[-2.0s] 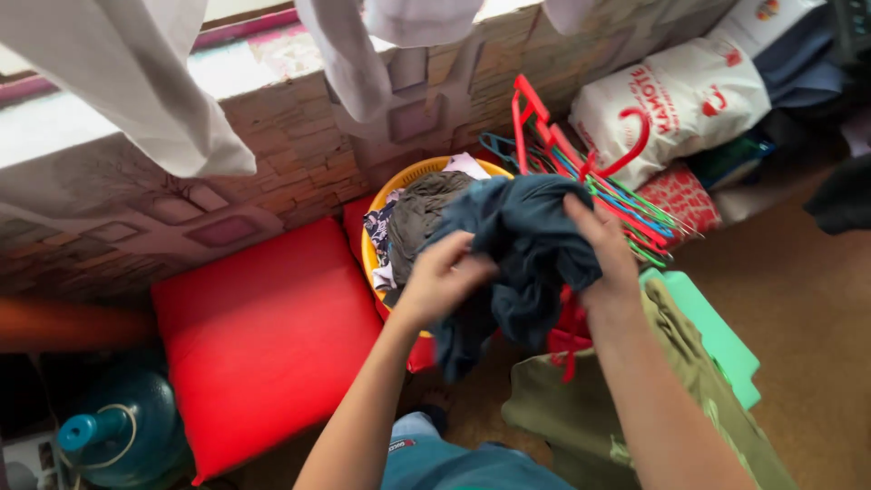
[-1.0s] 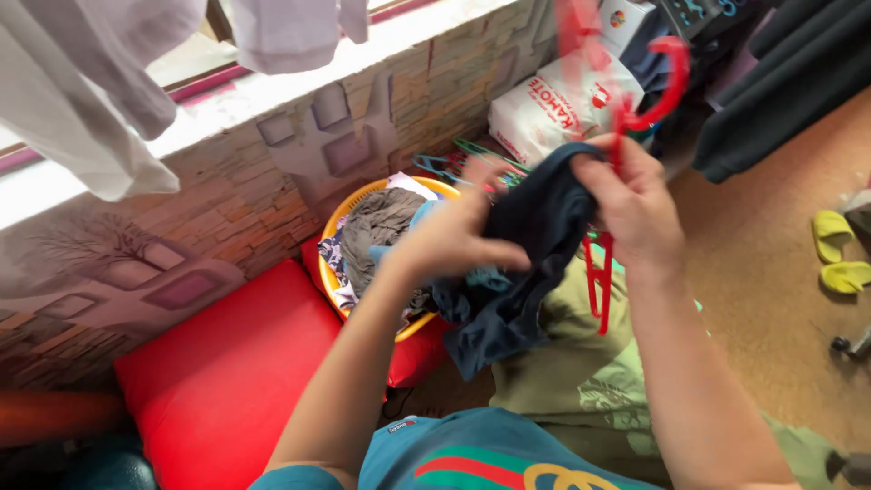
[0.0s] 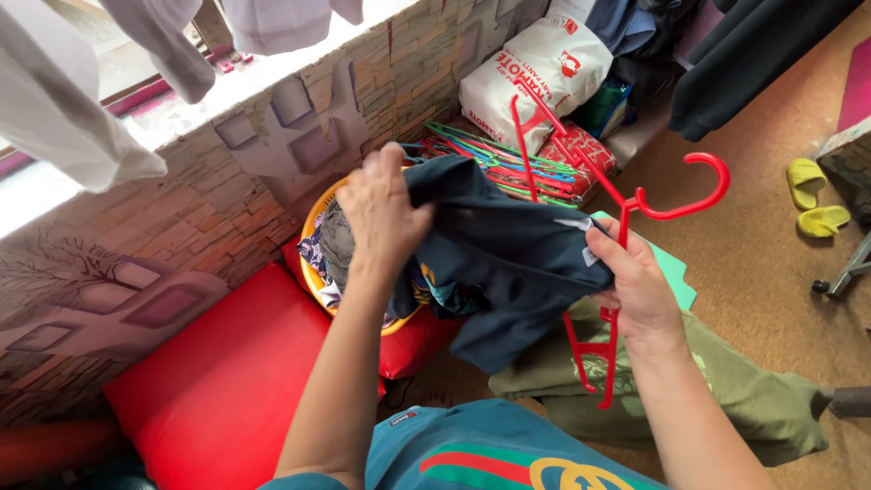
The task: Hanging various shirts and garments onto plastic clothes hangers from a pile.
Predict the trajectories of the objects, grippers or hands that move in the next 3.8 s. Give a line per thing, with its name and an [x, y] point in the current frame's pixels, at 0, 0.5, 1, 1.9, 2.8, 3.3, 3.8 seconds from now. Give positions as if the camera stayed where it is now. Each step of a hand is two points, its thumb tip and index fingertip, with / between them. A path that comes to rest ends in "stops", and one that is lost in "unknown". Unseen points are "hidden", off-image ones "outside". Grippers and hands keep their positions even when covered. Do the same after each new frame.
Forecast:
navy printed T-shirt: [497, 259] [501, 274] [463, 238] [442, 283] [505, 267] [587, 339] [612, 364]
red plastic hanger: [599, 225] [630, 214] [569, 266] [451, 224] [592, 185] [686, 239] [633, 306]
left hand: [423, 199]/[401, 161] [455, 218]/[467, 199] [529, 258]/[547, 233] [422, 214]/[405, 222] [388, 174]/[390, 174] [508, 339]/[519, 325] [561, 282]/[559, 259]
right hand: [595, 233]/[593, 233] [631, 234]/[625, 218] [562, 283]/[557, 270] [555, 279]/[555, 262] [657, 254]/[655, 254] [763, 303]/[766, 307] [694, 368]/[704, 367]

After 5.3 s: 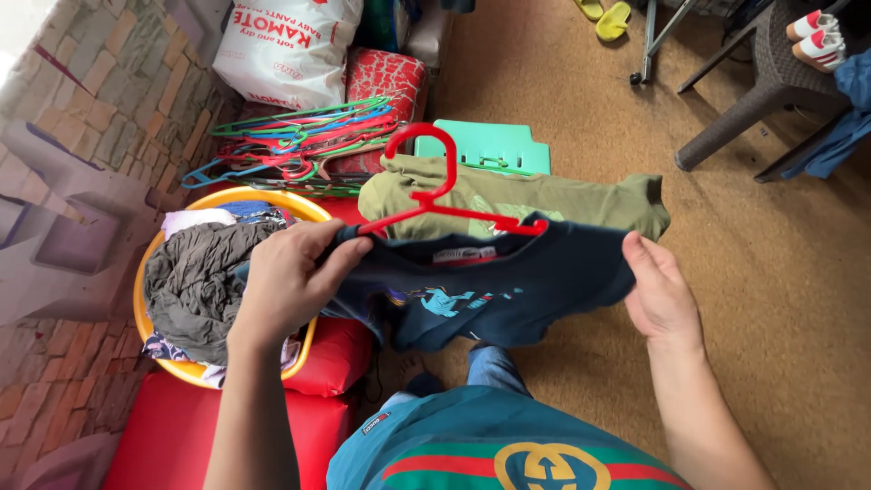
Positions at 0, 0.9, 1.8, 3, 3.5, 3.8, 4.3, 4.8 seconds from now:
navy printed T-shirt: [483, 286] [558, 259] [522, 205] [438, 220] stops
red plastic hanger: [429, 214] [539, 165] [492, 154] [541, 158] stops
dark brown shirt: [197, 286] [197, 286] [197, 286] [276, 268] [247, 239] [247, 314] [247, 291] [246, 314]
left hand: [367, 246]/[342, 251] [449, 184]/[416, 190] [465, 141]/[440, 149] [119, 279]/[130, 276] [24, 250]/[55, 244] [205, 267]/[187, 219] [164, 189]/[144, 184] [242, 187]/[246, 171]
right hand: [632, 243]/[609, 240] [743, 232]/[744, 220] [575, 166]/[581, 163] [253, 211]/[239, 200] [278, 102]/[249, 124] [228, 254]/[210, 235] [291, 171]/[289, 170] [325, 129]/[320, 123]

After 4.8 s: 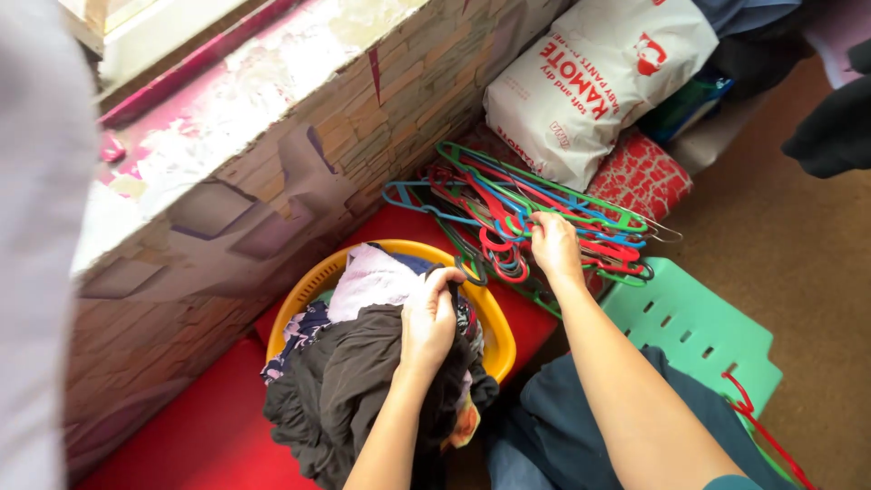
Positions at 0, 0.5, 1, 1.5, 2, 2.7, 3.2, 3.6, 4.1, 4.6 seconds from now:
dark brown shirt: [361, 388] [358, 376] [362, 379] [410, 353] [410, 382] [357, 350] [354, 405] [360, 394] [334, 406] [375, 395]
green plastic hanger: [542, 193] [542, 193] [540, 189] [443, 274] [494, 295] [468, 411] [431, 439] outside [214, 407] [224, 413]
thin wire hanger: [599, 211] [592, 178] [564, 154] stops
left hand: [443, 288]/[458, 274] [437, 265]/[444, 255] [443, 263]/[441, 254] [403, 296]/[381, 257] [301, 454]/[312, 425] [410, 432]/[429, 380] outside/[373, 464] [340, 475]/[313, 426] [148, 402]/[112, 414] [170, 413]/[114, 436]
right hand: [535, 227]/[533, 216] [559, 173]/[550, 161] [535, 197]/[526, 189] [448, 323]/[446, 273] [497, 311]/[501, 301] [467, 402]/[466, 420] [482, 387]/[474, 355] [407, 392]/[387, 389] [498, 441]/[491, 369] [487, 407]/[488, 400]

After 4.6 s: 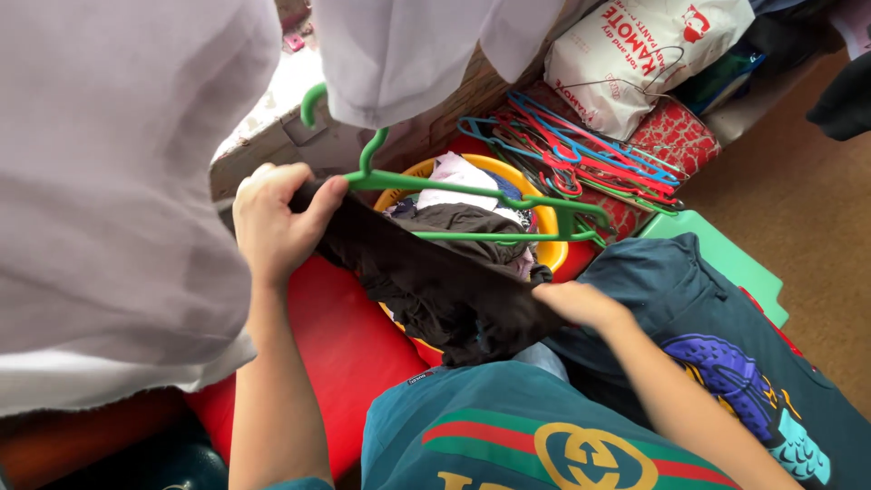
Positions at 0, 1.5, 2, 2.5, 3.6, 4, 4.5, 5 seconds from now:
dark brown shirt: [442, 286] [442, 268] [478, 261] [481, 258] [703, 383] [726, 370] [774, 434] [689, 383]
green plastic hanger: [381, 191] [439, 198] [432, 178] [489, 184] [821, 318] outside [800, 382] [728, 327]
left hand: [347, 180]/[302, 200] [424, 189]/[369, 200] [402, 172]/[349, 191] [456, 182]/[405, 187] [629, 423]/[657, 369] [549, 317]/[538, 303] [735, 349]/[701, 331] [708, 303]/[667, 290]
right hand: [542, 301]/[541, 301] [540, 233]/[564, 205] [654, 201]/[649, 187] [595, 225]/[596, 198] outside outside outside outside/[850, 476]

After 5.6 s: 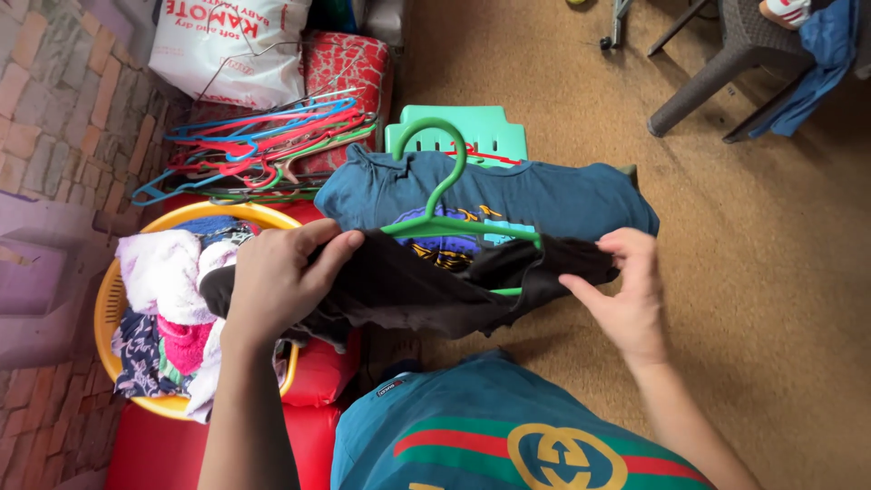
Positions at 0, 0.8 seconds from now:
green plastic hanger: [429, 229] [474, 228]
left hand: [356, 239]/[331, 255] [386, 224]/[350, 240]
right hand: [571, 274]/[608, 243] [613, 237]/[600, 214]

